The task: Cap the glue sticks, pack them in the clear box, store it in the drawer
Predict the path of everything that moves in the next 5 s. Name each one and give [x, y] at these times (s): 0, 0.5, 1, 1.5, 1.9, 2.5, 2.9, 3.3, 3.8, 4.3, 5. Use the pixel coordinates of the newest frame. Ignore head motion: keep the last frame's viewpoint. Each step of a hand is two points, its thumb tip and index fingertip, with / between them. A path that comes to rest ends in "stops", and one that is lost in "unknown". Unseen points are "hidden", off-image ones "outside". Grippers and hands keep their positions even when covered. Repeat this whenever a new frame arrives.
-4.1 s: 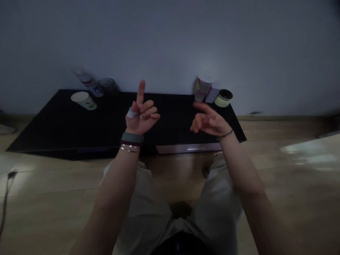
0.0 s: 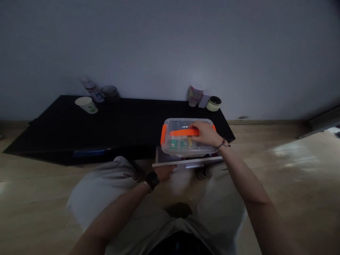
white-fronted drawer: [190, 164] [187, 149] stops
clear box with orange latches: [188, 142] [177, 128] [172, 124] [171, 124] [170, 124] [164, 120] [160, 118] [160, 117] [159, 115] [147, 111] [147, 113]
clear lid with orange handle: [188, 133] [177, 120] [171, 117] [171, 117] [170, 116] [179, 103] [202, 118] stops
yellow glue stick: [190, 142] [180, 124] [172, 114] [177, 114] [174, 113] [171, 111] [168, 110] [160, 106] [157, 111] [162, 103] [164, 111]
yellow cap: hidden hidden hidden hidden hidden hidden [168, 114] [162, 112] [161, 116] [166, 117] [168, 124]
green glue stick: [181, 144] [174, 130] [166, 128] [168, 127] [169, 127] [165, 124] [163, 122] [159, 122] [158, 121] [152, 116] [157, 112]
green glue stick: [176, 144] [170, 130] [161, 128] [163, 126] [164, 126] [159, 125] [156, 123] [154, 123] [153, 121] [144, 117] [144, 119]
green glue stick: [171, 144] [166, 129] [157, 127] [159, 126] [159, 126] [154, 125] [151, 125] [150, 124] [148, 121] [138, 118] [139, 121]
white cap: hidden hidden hidden hidden hidden hidden [161, 119] [156, 118] [156, 117] [148, 113] [155, 110]
white cap: hidden hidden hidden hidden hidden hidden [154, 121] [152, 120] [152, 119] [142, 116] [141, 117]
white cap: hidden hidden hidden hidden hidden hidden [149, 121] [147, 121] [146, 119] [142, 119] [137, 118]
left hand: [170, 173]/[177, 167] [165, 152]/[170, 150] [149, 113]/[149, 113] [152, 114]/[149, 113] [151, 114]/[150, 116] unknown
right hand: [191, 138]/[189, 131] [180, 123]/[178, 118] [185, 111]/[186, 108] [192, 114]/[190, 116] [172, 117]/[172, 112] [181, 103]/[181, 105] [199, 114]/[204, 117] [192, 107]/[193, 107] [165, 120]/[163, 116] [169, 122]/[167, 117] [164, 129]/[165, 126]

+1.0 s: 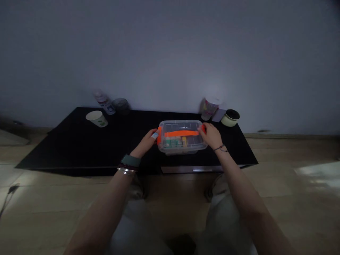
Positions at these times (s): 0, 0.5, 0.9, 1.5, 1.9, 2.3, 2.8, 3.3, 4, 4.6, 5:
clear box with orange latches: [182, 140] [181, 140] [180, 140] [173, 135] [169, 133] [170, 132] [169, 131] [156, 127] stops
clear lid with orange handle: [182, 134] [181, 133] [181, 133] [192, 119] [216, 134] [215, 137] stops
yellow glue stick: [184, 142] [190, 140] [187, 138] [183, 135] [180, 133] [172, 132] [170, 133] [178, 140] [176, 151] [179, 163] [163, 173]
yellow cap: hidden hidden hidden hidden [178, 131] [172, 130] [171, 132] [176, 139] [179, 147] hidden hidden
green glue stick: [176, 143] [178, 141] [179, 142] [175, 138] [172, 135] [168, 137] [167, 137] [161, 131] [167, 127] stops
green glue stick: [171, 143] [173, 141] [173, 142] [168, 139] [165, 138] [163, 138] [162, 137] [153, 133] [152, 135] stops
green glue stick: [166, 143] [168, 141] [168, 142] [163, 140] [160, 140] [158, 140] [156, 137] [146, 134] [147, 137] stops
white cap: hidden hidden hidden hidden [170, 132] [166, 133] [165, 132] [157, 128] [164, 124] stops
white cap: hidden hidden hidden hidden [163, 134] [161, 134] [161, 134] [151, 131] stops
white cap: hidden hidden hidden hidden [158, 135] [156, 136] [154, 135] [150, 135] [145, 134] stops
right hand: [198, 129]/[199, 125] [206, 131]/[203, 133] [183, 137]/[183, 130] [194, 122]/[195, 122] [213, 130]/[219, 134] [206, 123]/[207, 123] [174, 137]/[173, 131] [180, 145]/[178, 138] [174, 155]/[175, 149] [177, 161]/[183, 165] unknown

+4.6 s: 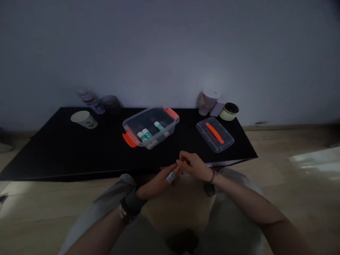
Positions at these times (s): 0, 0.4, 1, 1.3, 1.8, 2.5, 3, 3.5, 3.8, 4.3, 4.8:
yellow glue stick: [178, 169] [160, 186] [172, 152] [188, 142] [195, 138] stops
green glue stick: [159, 127] [159, 127] [159, 127] [159, 127] [159, 127] [146, 118] [172, 166] [171, 177] [169, 158] [167, 152] [177, 147]
white cap: [157, 124] [157, 124] [157, 124] [157, 124] [157, 124] [146, 111] [183, 156] [197, 142] [201, 138] [199, 132] [204, 143]
left hand: [180, 170]/[182, 177] [168, 173]/[171, 196] [179, 158]/[177, 151] [181, 166]/[181, 150] [166, 161]/[170, 157] [165, 159]/[170, 153] unknown

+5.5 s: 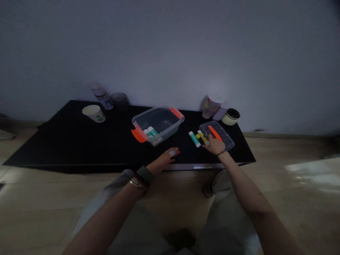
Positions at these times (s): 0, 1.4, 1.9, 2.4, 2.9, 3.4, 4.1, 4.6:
green glue stick: [154, 132] [175, 115] [183, 161] [174, 179] [172, 154] [183, 145] [185, 140] [185, 140]
green glue stick: [149, 134] [149, 134] [149, 134] [149, 134] [149, 134] [149, 134] [152, 129] [155, 125]
white cap: [150, 129] [173, 104] [202, 115] [235, 127] [179, 140] [184, 134] stops
white cap: [146, 131] [146, 131] [146, 131] [146, 131] [146, 131] [146, 131] [148, 123] [149, 116]
left hand: [178, 148]/[180, 149] [168, 142]/[166, 138] [184, 157]/[183, 169] [176, 164]/[177, 184] [178, 156]/[174, 158] [179, 165]/[176, 155] [177, 162]/[178, 152] [171, 150]/[168, 141]
right hand: [202, 146]/[208, 137] [172, 120]/[174, 107] unknown

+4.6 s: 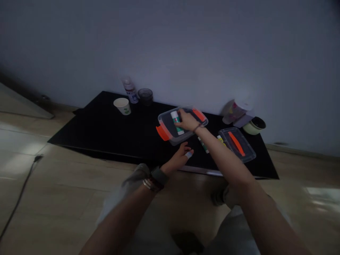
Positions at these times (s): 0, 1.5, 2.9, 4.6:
green glue stick: [178, 124] [191, 145] [194, 142] [194, 142]
white cap: [174, 115] [207, 132] [211, 133] [211, 133]
left hand: [193, 152]/[189, 143] [192, 148]/[187, 147] [194, 143]/[192, 141] [192, 135]/[196, 155]
right hand: [180, 123]/[182, 110] [207, 130]/[210, 131] [219, 168]/[217, 161] [325, 160]/[285, 195]

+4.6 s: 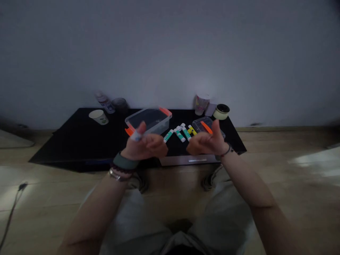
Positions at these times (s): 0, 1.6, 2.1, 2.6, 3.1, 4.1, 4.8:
green glue stick: [168, 136] [168, 136] [168, 135] [169, 135] [169, 135] [175, 144] [179, 146]
white cap: [197, 136] [197, 136] [197, 137] [197, 139] [194, 133] [180, 135] [181, 138]
left hand: [149, 125]/[158, 141] [165, 130]/[161, 141] [170, 139]/[167, 146] [168, 138]/[167, 133] [167, 136]/[166, 132] [173, 141]/[177, 141] [180, 142]/[178, 147]
right hand: [217, 115]/[204, 147] [195, 125]/[199, 129] [196, 139]/[196, 135] [199, 142]/[197, 136] [193, 136]/[192, 132] [180, 135]/[178, 132] [180, 133]/[180, 139]

